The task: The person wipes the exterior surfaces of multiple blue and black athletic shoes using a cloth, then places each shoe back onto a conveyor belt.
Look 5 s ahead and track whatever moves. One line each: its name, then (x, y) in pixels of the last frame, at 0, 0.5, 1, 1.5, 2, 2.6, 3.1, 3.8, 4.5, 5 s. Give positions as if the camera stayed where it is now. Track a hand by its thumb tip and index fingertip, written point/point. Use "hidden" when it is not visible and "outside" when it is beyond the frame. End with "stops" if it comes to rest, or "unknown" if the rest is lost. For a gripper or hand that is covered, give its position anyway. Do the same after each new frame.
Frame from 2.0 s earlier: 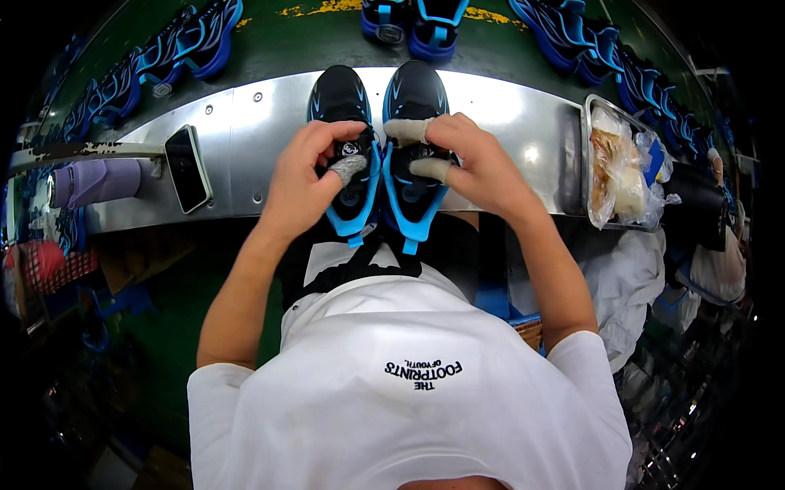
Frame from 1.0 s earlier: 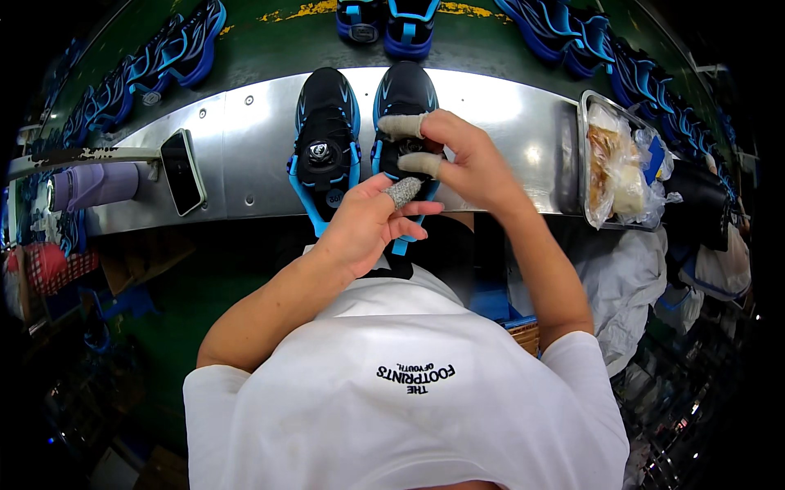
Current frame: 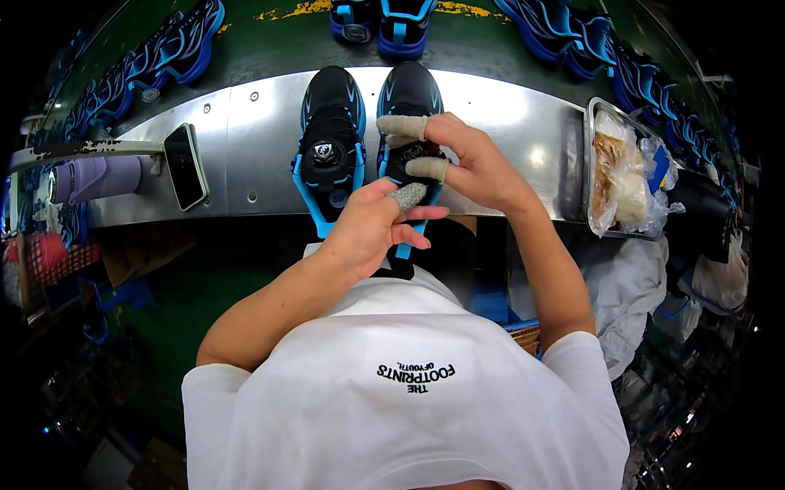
black and blue athletic shoe: (330, 145) (330, 145) (330, 145) (336, 149) (338, 147) (338, 147) (338, 150) (348, 143) (188, 55) (188, 55)
black and blue athletic shoe: (408, 145) (411, 143) (408, 145) (402, 153) (403, 150) (402, 153) (406, 151) (404, 147) (226, 16) (226, 16)
black and blue athletic shoe: (353, 18) (353, 18) (353, 18) (353, 18) (353, 18) (353, 18) (353, 18) (353, 18) (353, 18) (304, 86)
black and blue athletic shoe: (405, 24) (405, 24) (405, 24) (405, 24) (405, 24) (405, 24) (405, 24) (405, 24) (405, 24) (387, 79)
left hand: (412, 189)/(424, 184) (409, 184)/(422, 184) (406, 184)/(423, 186) (334, 178)/(351, 136) (336, 170)/(344, 127) (346, 176)/(341, 133) (340, 176)/(348, 141) (395, 245)/(408, 212) (297, 46)/(311, 11) (385, 166)/(384, 136)
right hand: (408, 172)/(390, 133) (409, 176)/(384, 135) (402, 173)/(392, 136) (408, 111)/(396, 83) (395, 106)/(383, 87) (389, 111)/(377, 96) (414, 117)/(401, 103) (431, 121)/(415, 106) unknown

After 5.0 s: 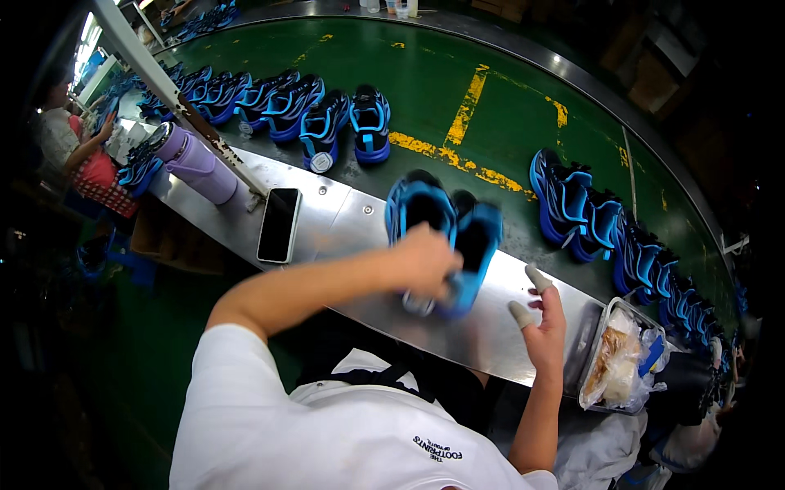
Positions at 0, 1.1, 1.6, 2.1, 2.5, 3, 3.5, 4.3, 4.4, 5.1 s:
black and blue athletic shoe: (420, 233) (425, 291) (436, 298) (451, 306) (458, 308) (468, 309) (473, 315) (478, 317) stops
black and blue athletic shoe: (471, 251) (480, 320) (489, 329) (499, 330) (509, 336) (519, 335) (529, 344) (540, 345) (541, 347) (547, 342)
left hand: (437, 314)/(445, 291) (433, 316)/(456, 300) (445, 308)/(464, 288) (444, 329)/(467, 321) (452, 346)/(467, 330) (471, 329)/(482, 320) (474, 332)/(489, 313) (480, 330)/(494, 314) (493, 352)/(507, 340) (516, 357)/(522, 359)
right hand: (500, 310)/(521, 266) (504, 347)/(492, 313) (511, 343)/(501, 308) (507, 357)/(496, 333) (497, 362)/(496, 335) (512, 350)/(509, 332) (518, 358)/(518, 338) (529, 347)/(532, 318) stops

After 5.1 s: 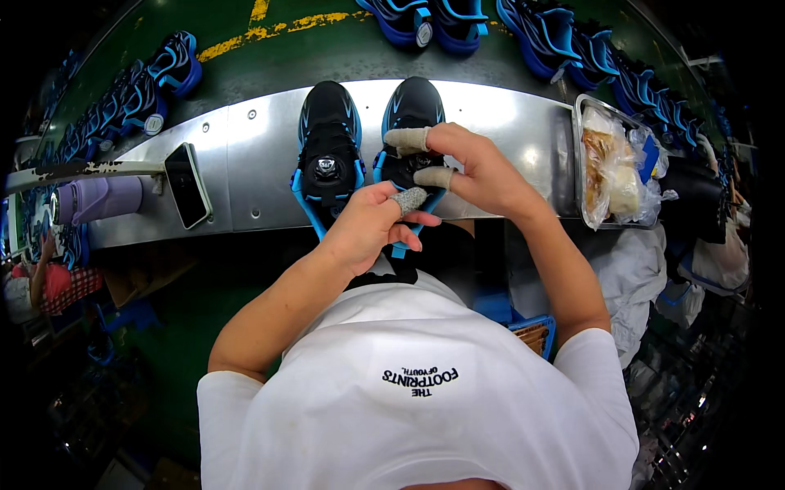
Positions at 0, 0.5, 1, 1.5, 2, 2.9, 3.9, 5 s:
left hand: (408, 194)/(424, 193) (410, 192)/(422, 193) (406, 189)/(416, 187) (407, 189)/(419, 188) (403, 188)/(414, 191) (393, 212)/(397, 204) (332, 179)/(336, 141) (336, 182)/(337, 144)
right hand: (418, 180)/(399, 145) (412, 171)/(394, 134) (404, 177)/(388, 152) (406, 182)/(387, 142) (409, 178)/(388, 132) (414, 165)/(407, 132) (404, 135)/(388, 119) (407, 138)/(392, 126)

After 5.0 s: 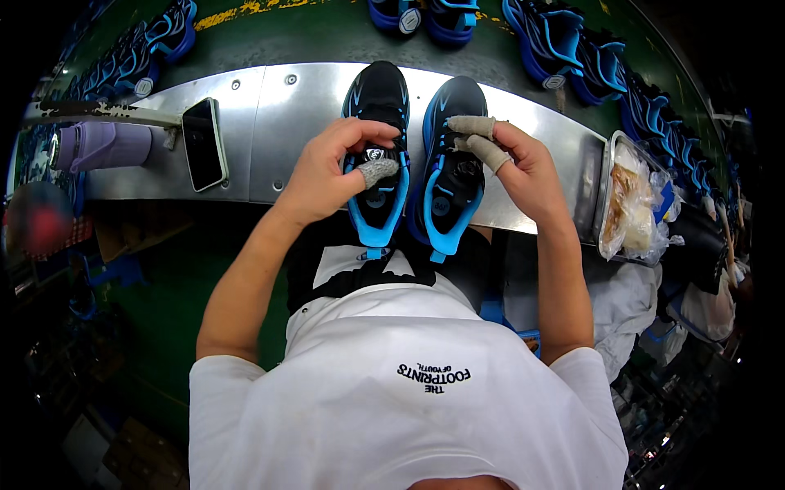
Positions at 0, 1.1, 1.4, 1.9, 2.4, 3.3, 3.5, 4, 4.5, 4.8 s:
black and blue athletic shoe: (377, 152) (379, 146) (329, 122) (221, 21) stops
black and blue athletic shoe: (453, 165) (456, 162) (401, 133) outside stops
black and blue athletic shoe: (395, 13) (395, 13) (395, 13) (395, 13) (380, 102) (392, 162) (402, 166) (420, 170) (430, 171) (440, 172)
black and blue athletic shoe: (453, 20) (453, 20) (453, 20) (453, 20) (474, 108) (466, 204) (489, 207) (506, 221) (541, 235) (571, 245)
left hand: (384, 171)/(392, 131) (401, 258)/(438, 220) (373, 184)/(358, 157) (382, 10)/outside (430, 182)/(428, 162) (395, 175)/(432, 156) (406, 185)/(433, 177) (432, 190)/(447, 183) (425, 189)/(455, 162) (447, 199)/(459, 167)
right hand: (470, 143)/(455, 126) (470, 163)/(459, 137) (501, 155)/(490, 138) (502, 167)/(491, 152) (501, 156)/(509, 109) (488, 185)/(467, 151) (513, 197)/(494, 166) (503, 200)/(482, 179) (500, 211)/(490, 167) (496, 213)/(494, 173)

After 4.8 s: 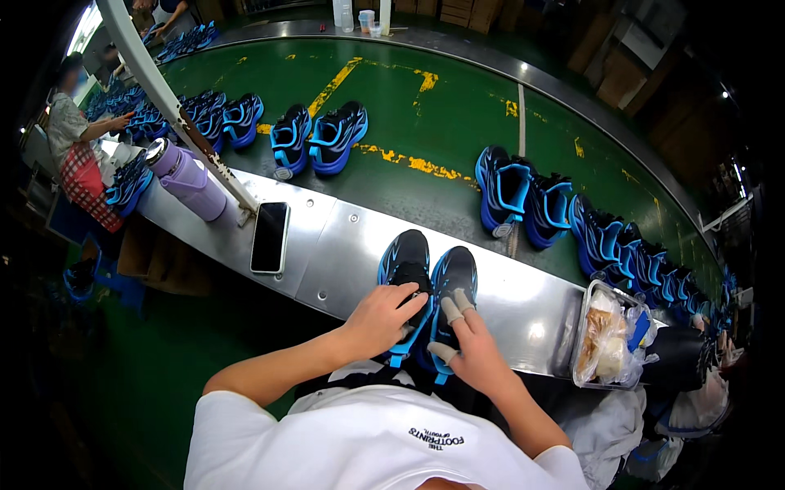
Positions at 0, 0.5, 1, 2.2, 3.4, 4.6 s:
black and blue athletic shoe: (404, 292) (411, 291) (416, 301) (433, 297) (433, 297) (427, 299)
black and blue athletic shoe: (450, 309) (457, 310) (464, 320) (472, 315) (468, 312) (466, 318)
left hand: (411, 319)/(423, 296) (424, 310)/(431, 304) (427, 317)/(439, 312) (446, 341)/(457, 333) (461, 347)/(470, 344) (430, 309)/(444, 291)
right hand: (447, 334)/(448, 301) (460, 324)/(462, 306) (464, 340)/(458, 319) (469, 330)/(470, 307) (469, 337)/(464, 306) (485, 314)/(484, 291)

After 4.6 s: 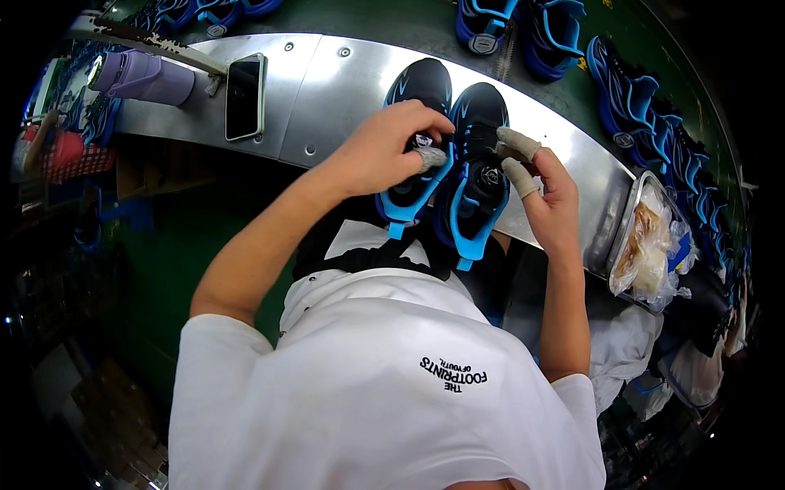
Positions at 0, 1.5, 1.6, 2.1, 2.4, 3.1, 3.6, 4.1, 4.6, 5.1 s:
black and blue athletic shoe: (415, 141) (415, 139) (415, 139) (412, 139) (412, 139) (414, 136) outside outside stops
black and blue athletic shoe: (476, 171) (478, 171) (479, 170) (476, 170) (473, 169) (472, 165) outside outside stops
black and blue athletic shoe: (486, 23) (486, 23) (486, 23) (486, 23) (486, 23) (486, 23) (486, 23) (449, 17) (430, 126) (436, 134)
black and blue athletic shoe: (552, 37) (552, 37) (552, 37) (552, 37) (552, 37) (552, 37) (552, 37) (521, 28) (498, 143) (497, 153)
left hand: (425, 156)/(445, 131) (423, 159)/(440, 124) (421, 162)/(445, 129) (414, 163)/(438, 132) (391, 181)/(385, 170) (424, 236)/(438, 211) outside (460, 43)/(453, 35) (415, 171)/(418, 139) (436, 154)/(462, 127)
right hand: (503, 168)/(501, 136) (500, 157)/(488, 135) (501, 157)/(488, 135) (496, 148)/(484, 128) (434, 154)/(419, 119) (518, 130)/(513, 106) (526, 103)/(523, 83) (517, 61)/(510, 38) (515, 212)/(525, 170) (515, 157)/(517, 123)

